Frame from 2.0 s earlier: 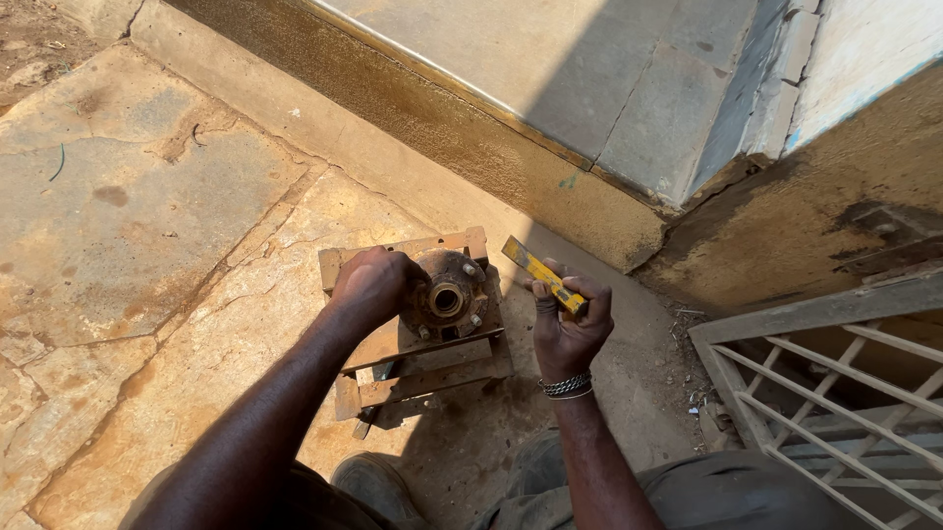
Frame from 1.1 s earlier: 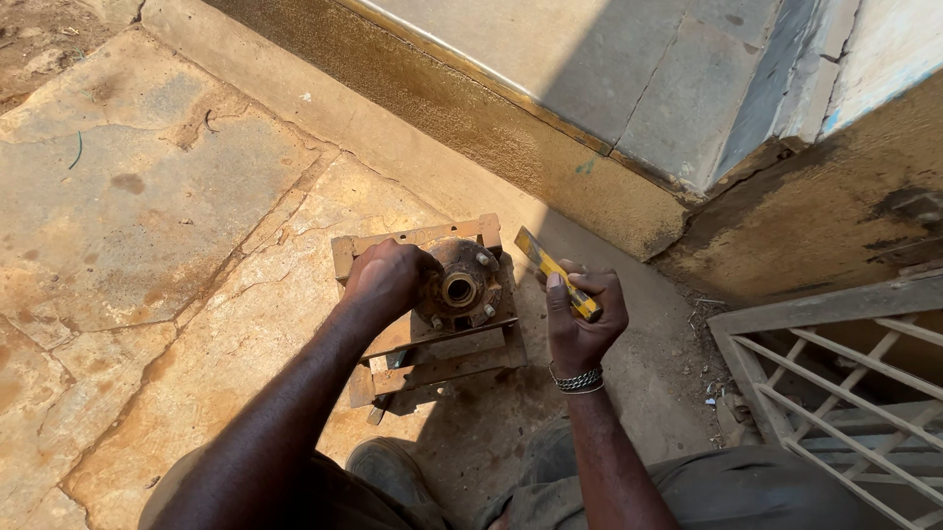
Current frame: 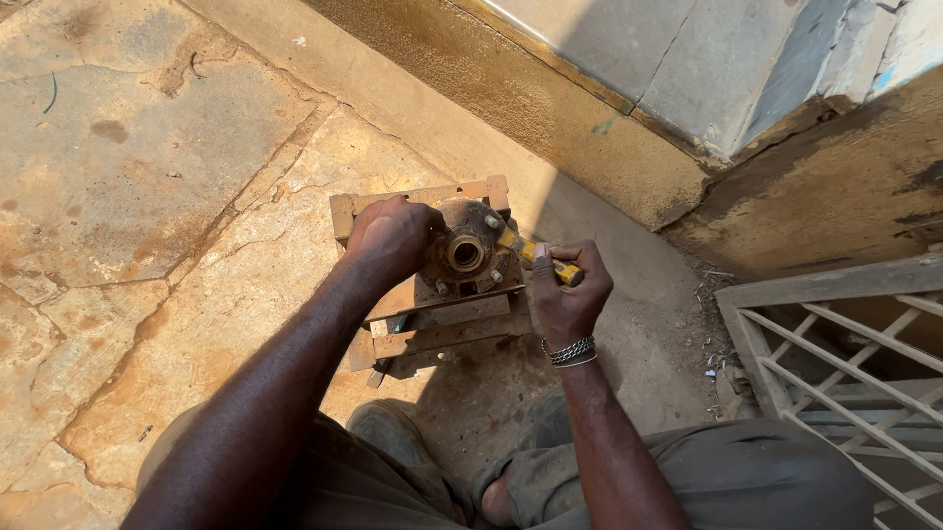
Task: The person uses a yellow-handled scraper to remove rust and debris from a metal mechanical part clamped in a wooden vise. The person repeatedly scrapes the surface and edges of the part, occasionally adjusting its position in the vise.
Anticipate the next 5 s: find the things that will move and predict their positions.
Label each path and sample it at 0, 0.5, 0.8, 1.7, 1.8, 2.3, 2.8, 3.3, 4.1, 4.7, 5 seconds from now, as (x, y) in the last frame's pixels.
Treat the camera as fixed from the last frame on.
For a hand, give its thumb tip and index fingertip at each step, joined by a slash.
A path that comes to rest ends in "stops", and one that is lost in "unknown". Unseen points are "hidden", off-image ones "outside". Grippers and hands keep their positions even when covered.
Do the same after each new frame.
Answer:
yellow-handled scraper: (536, 255) (540, 247) (550, 247) (550, 247) (534, 255) (564, 251) (545, 255) (520, 261) (570, 246) (564, 247) (559, 241)
right hand: (537, 241)/(549, 252) (550, 240)/(563, 249) (560, 243)/(571, 253) (558, 249)/(570, 254) (538, 249)/(548, 258) (573, 255)/(585, 262) (541, 251)/(552, 259) (532, 250)/(544, 258) (563, 254)/(574, 261) (560, 251)/(573, 262) (555, 245)/(565, 254)

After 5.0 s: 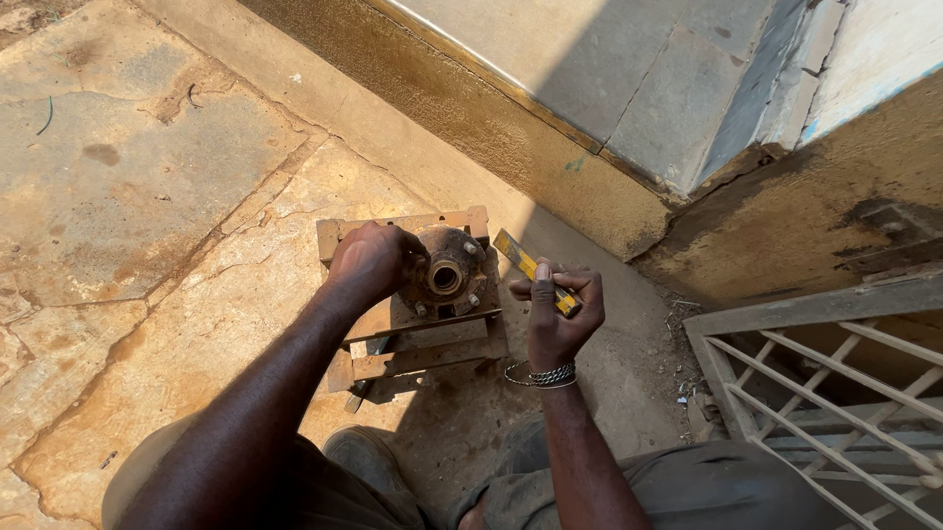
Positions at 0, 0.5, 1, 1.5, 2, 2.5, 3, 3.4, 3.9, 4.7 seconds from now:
yellow-handled scraper: (535, 274) (506, 292) (549, 272) (520, 289) (501, 293) (538, 260) (478, 269) (488, 264) (470, 262) (446, 253)
left hand: (419, 266)/(422, 261) (421, 265)/(423, 260) (424, 266)/(422, 260) (418, 267)/(421, 262) (422, 267)/(422, 261) (429, 268)/(406, 253) (426, 278)/(412, 260) (415, 270)/(418, 256) (402, 269)/(403, 239) (397, 271)/(387, 253)
right hand: (531, 277)/(541, 286) (519, 276)/(528, 288) (555, 274)/(562, 287) (528, 278)/(536, 292) (514, 282)/(522, 292) (545, 264)/(547, 264) (480, 267)/(485, 268) (485, 259)/(489, 260) (465, 255)/(479, 262) (444, 250)/(455, 254)

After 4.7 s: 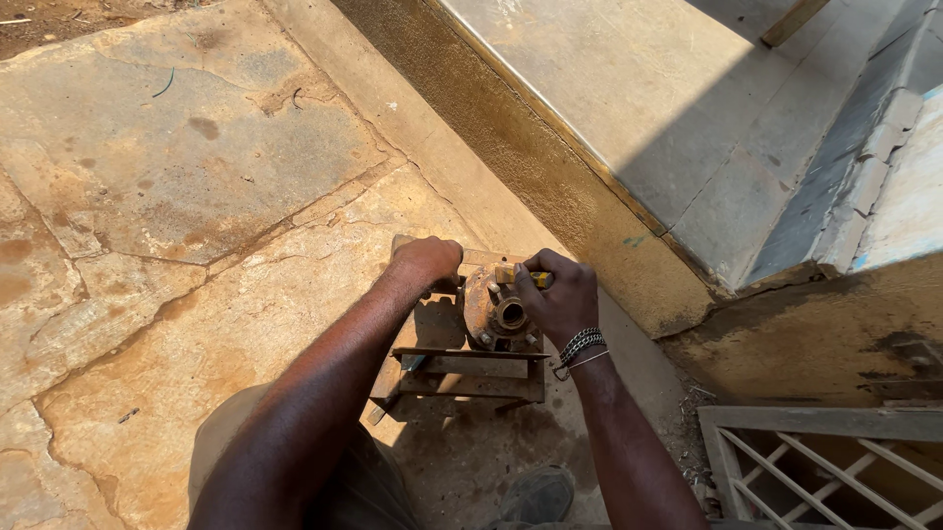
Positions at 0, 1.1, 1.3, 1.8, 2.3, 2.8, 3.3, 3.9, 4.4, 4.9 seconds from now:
yellow-handled scraper: (522, 275) (509, 300) (527, 302) (518, 325) (501, 335) (503, 327) (502, 321) (511, 319) (510, 317) (499, 316)
left hand: (454, 284)/(445, 266) (444, 255)/(441, 251) (445, 262)/(441, 252) (459, 277)/(464, 254) (455, 264)/(450, 247) (453, 262)/(445, 248) (445, 279)/(445, 258) (442, 287)/(443, 269) stops
right hand: (522, 273)/(529, 279) (505, 294)/(515, 295) (522, 291)/(525, 294) (514, 322)/(520, 322) (491, 342)/(500, 342) (493, 341)/(503, 342) (492, 339)/(501, 342) (507, 323)/(515, 325) (504, 321)/(514, 325) (493, 324)/(506, 325)

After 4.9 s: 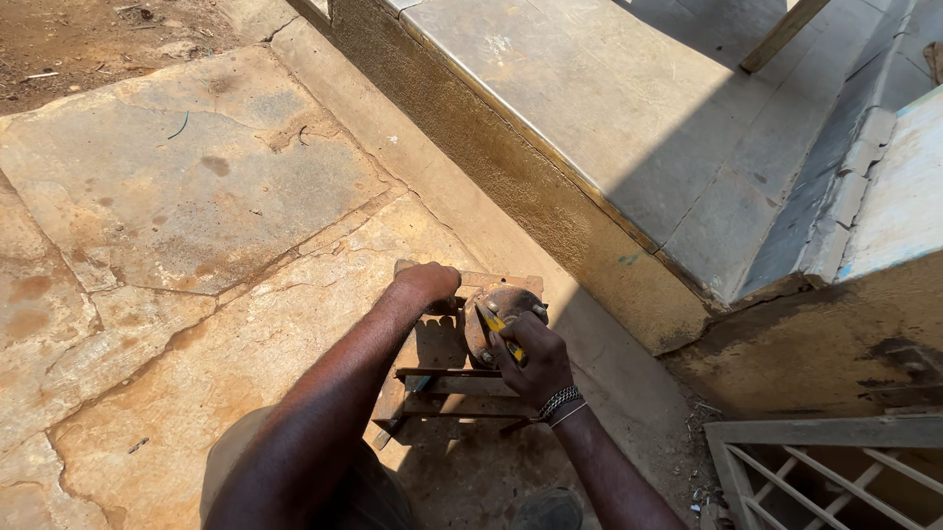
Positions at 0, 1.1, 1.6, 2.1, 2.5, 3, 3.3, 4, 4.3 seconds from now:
yellow-handled scraper: (500, 333) (524, 316) (522, 324) (553, 309) (544, 289) (486, 342) (487, 341) (490, 340) (479, 345)
left hand: (450, 310)/(444, 292) (464, 304)/(470, 299) (459, 300)/(462, 307) (455, 299)/(464, 295) (448, 246)/(446, 222) (446, 241)/(447, 223) (448, 244)/(450, 227) (451, 248)/(454, 232) (452, 251)/(453, 236)
right hand: (494, 341)/(506, 342) (521, 318)/(529, 307) (523, 322)/(531, 320) (554, 329)/(561, 322) (543, 307)/(552, 301) (491, 398)/(496, 391) (488, 390)/(489, 381) (484, 375)/(484, 367) (479, 378)/(481, 373)

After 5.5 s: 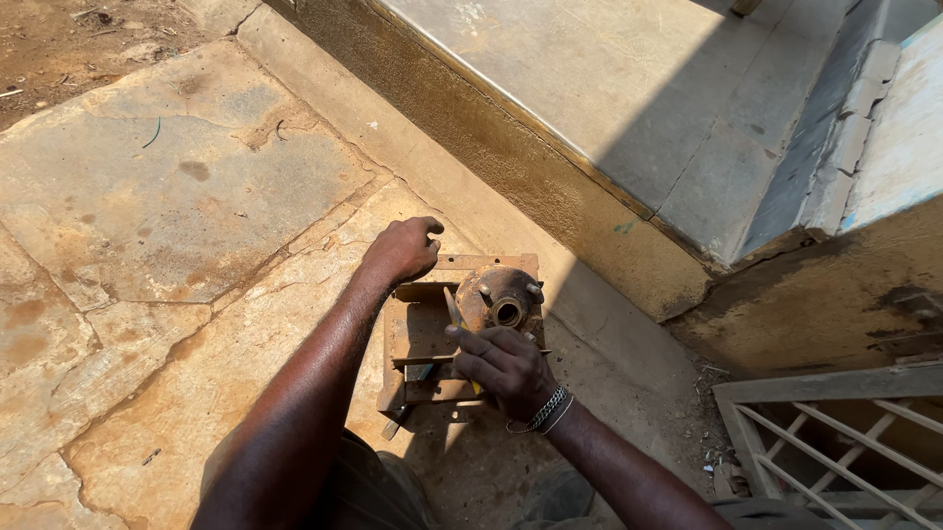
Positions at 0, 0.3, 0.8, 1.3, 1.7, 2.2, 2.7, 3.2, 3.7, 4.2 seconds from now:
yellow-handled scraper: (461, 333) (473, 333) (508, 279) (485, 283) (489, 255) (481, 275) (495, 271) (505, 293) (501, 364) (503, 337)
right hand: (458, 370)/(459, 364) (465, 359)/(462, 346) (502, 294)/(506, 284) (469, 282)/(485, 274) (471, 255)/(487, 255) (468, 271)/(483, 267) (479, 258)/(494, 263) (499, 296)/(510, 286) (496, 387)/(493, 362) (497, 351)/(501, 335)

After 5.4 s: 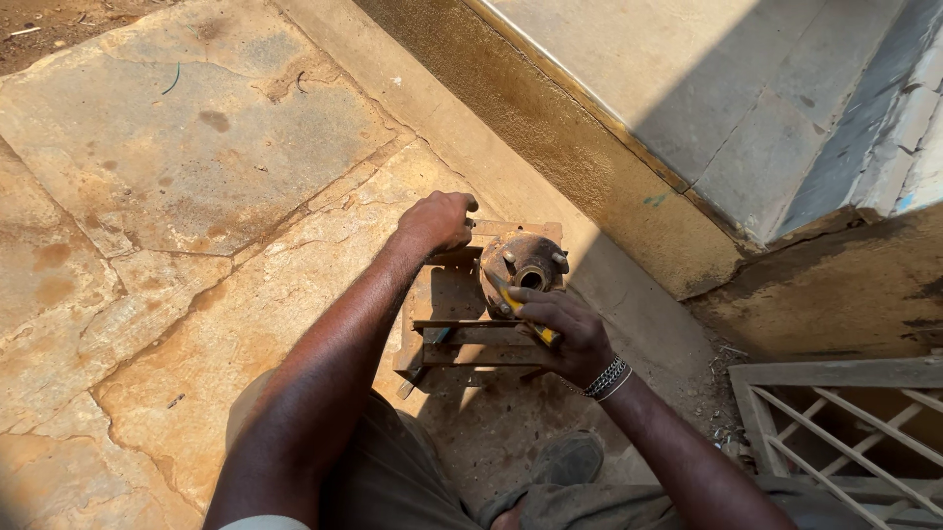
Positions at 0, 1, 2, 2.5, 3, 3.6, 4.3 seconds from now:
yellow-handled scraper: (520, 309) (530, 333) (524, 329) (592, 247) (542, 261) (548, 275) (560, 268)
left hand: (467, 234)/(469, 210) (468, 244)/(473, 214) (463, 248)/(469, 221) (502, 316)/(452, 275) (497, 315)/(462, 270) (494, 326)/(470, 277) (486, 326)/(465, 288)
right hand: (516, 334)/(519, 310) (518, 341)/(516, 316) (521, 344)/(514, 317) (577, 246)/(572, 241) (535, 263)/(535, 254) (536, 272)/(536, 256) (552, 264)/(550, 264)

